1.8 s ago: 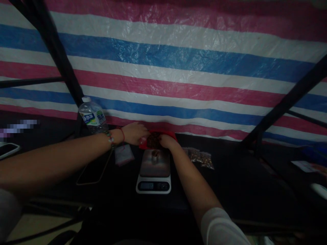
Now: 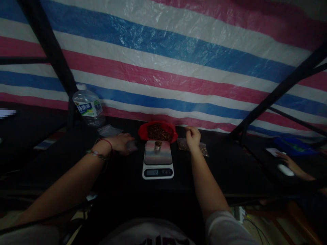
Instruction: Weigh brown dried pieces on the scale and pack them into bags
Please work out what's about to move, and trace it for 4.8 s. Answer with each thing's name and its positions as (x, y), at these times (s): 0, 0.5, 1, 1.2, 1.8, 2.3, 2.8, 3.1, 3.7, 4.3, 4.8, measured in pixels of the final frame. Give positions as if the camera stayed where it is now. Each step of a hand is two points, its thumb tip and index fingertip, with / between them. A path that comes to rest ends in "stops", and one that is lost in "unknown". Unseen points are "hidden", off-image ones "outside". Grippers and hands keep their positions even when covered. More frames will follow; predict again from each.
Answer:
small clear cup: (158, 146) (160, 145) (165, 136) (168, 135) (161, 137) (164, 136) (159, 145) stops
small clear plastic bag: hidden (131, 145) (150, 134) (157, 137) (154, 138) (151, 135) (136, 128) (138, 129) (138, 130) (141, 134) hidden
right hand: (188, 131)/(183, 129) (157, 151)/(157, 138) (162, 141)/(162, 132) (164, 139)/(167, 128) (163, 139)/(160, 131) (165, 141)/(162, 132) (159, 137)/(156, 130) (150, 138)/(147, 130) (154, 135)/(150, 134) (157, 139)/(153, 134) (156, 137)/(153, 135)

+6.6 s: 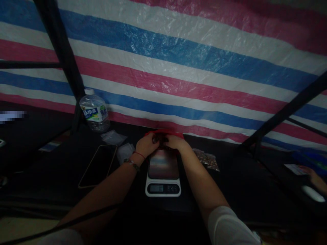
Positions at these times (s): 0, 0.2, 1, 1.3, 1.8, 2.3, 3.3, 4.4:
right hand: (164, 143)/(162, 140) (163, 149)/(162, 140) (166, 140)/(162, 139) (160, 138)/(155, 137) (166, 136)/(161, 136) (165, 143)/(162, 142) (160, 138)/(156, 136) (163, 135)/(158, 133)

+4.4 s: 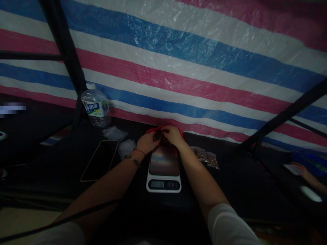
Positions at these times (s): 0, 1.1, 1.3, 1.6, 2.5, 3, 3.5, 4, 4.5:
small clear cup: (157, 137) (157, 136) (157, 137) (157, 136) (166, 156) stops
left hand: (160, 139)/(157, 135) (161, 140)/(158, 131) (161, 140)/(159, 132) (161, 140)/(158, 132) (162, 144)/(163, 132) (161, 144)/(164, 130) (161, 143)/(163, 130) (162, 142)/(161, 135) (159, 138)/(157, 133)
right hand: (165, 132)/(160, 130) (162, 133)/(159, 134) (161, 134)/(159, 135) (164, 130)/(161, 131) (166, 131)/(163, 133) (160, 140)/(156, 142) (159, 141)/(159, 140) (165, 131)/(162, 133) (172, 162)/(162, 151)

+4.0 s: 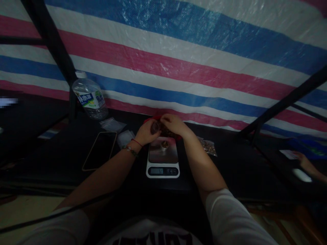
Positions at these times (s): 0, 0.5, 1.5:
small clear cup: (165, 146) (165, 143) (162, 124)
right hand: (162, 121)/(160, 123) (170, 151)/(160, 141) (161, 128)/(158, 122)

